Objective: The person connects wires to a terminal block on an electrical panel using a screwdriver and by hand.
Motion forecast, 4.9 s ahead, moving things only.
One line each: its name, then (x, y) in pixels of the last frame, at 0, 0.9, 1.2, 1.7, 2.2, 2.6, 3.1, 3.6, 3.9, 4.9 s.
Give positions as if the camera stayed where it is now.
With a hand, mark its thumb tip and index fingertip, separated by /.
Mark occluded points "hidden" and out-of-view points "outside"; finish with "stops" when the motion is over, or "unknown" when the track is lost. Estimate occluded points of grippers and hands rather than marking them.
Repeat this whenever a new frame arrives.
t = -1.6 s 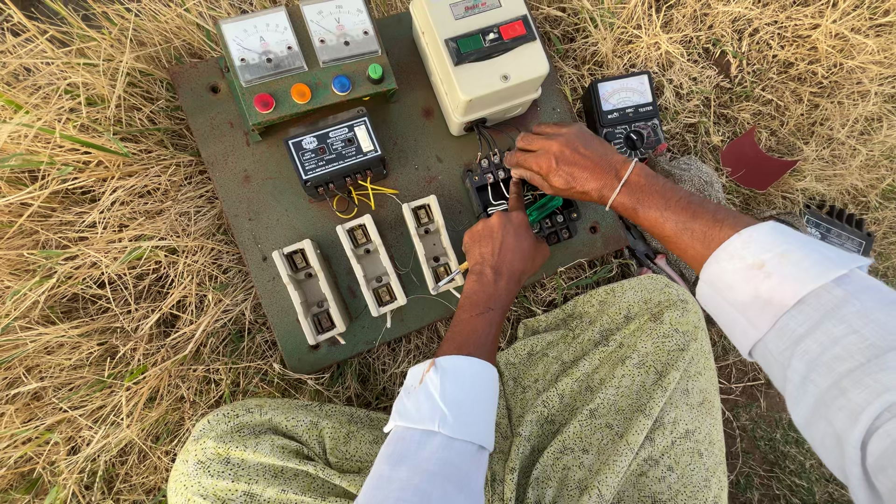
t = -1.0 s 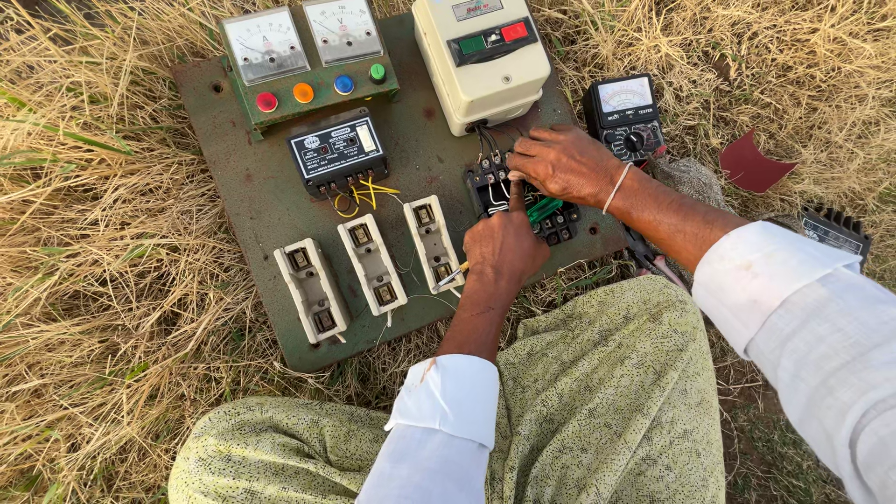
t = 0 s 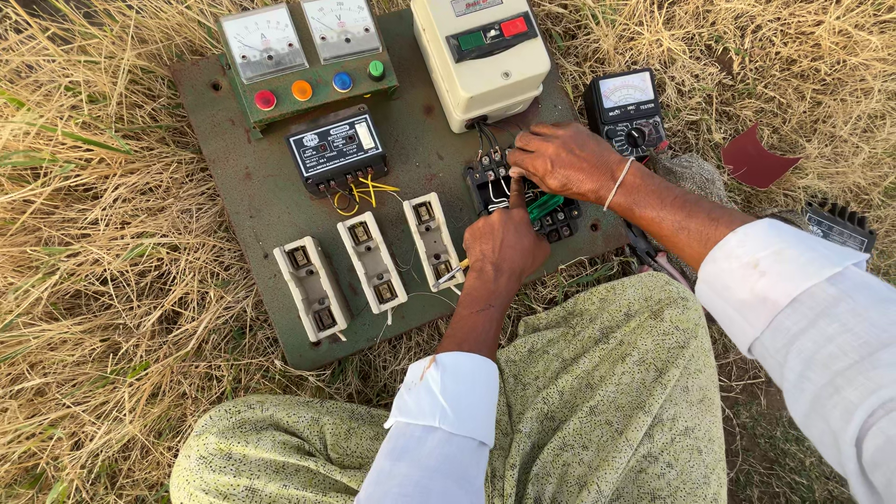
green-handled screwdriver with yellow shaft: (536, 210) (534, 211) (534, 211) (533, 214) (533, 218) (553, 220) (596, 97) (566, 112) (560, 115) (560, 117)
left hand: (529, 242)/(507, 172) (530, 244)/(507, 175) (530, 248)/(507, 176) (527, 247)/(506, 173) (525, 248)/(508, 180) (557, 241)/(528, 182) (498, 199)/(479, 160) (502, 189)/(480, 146) stops
right hand: (519, 178)/(518, 159) (518, 177)/(513, 157) (517, 177)/(511, 158) (521, 176)/(506, 159) (541, 211)/(548, 187) (562, 205)/(552, 187) (621, 48)/(649, 24) (576, 86)/(591, 39) (573, 92)/(583, 49) (573, 103)/(573, 69)

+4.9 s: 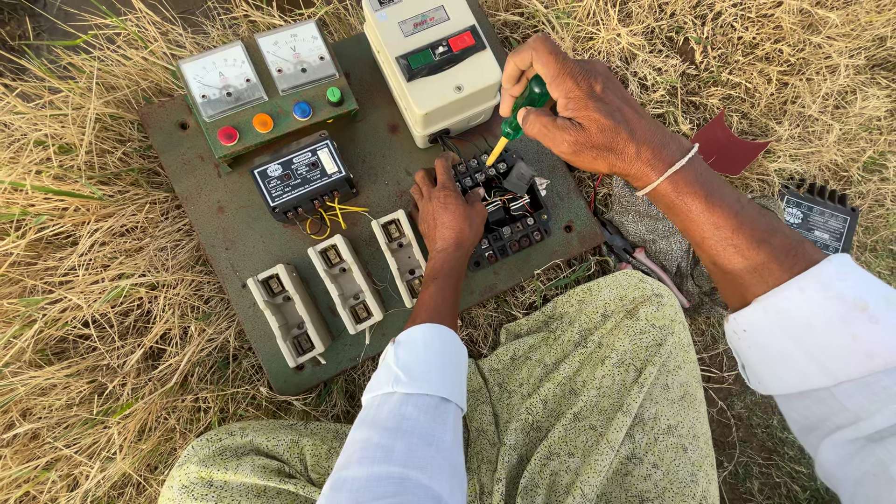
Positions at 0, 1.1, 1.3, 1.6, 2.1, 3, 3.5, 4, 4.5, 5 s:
right hand: (523, 114)/(515, 82) (492, 117)/(497, 87) (490, 121)/(504, 90) (486, 122)/(495, 83) (486, 109)/(498, 77) (494, 124)/(490, 81) (487, 121)/(502, 87) (497, 125)/(485, 80) (483, 122)/(503, 94) (500, 127)/(503, 97)

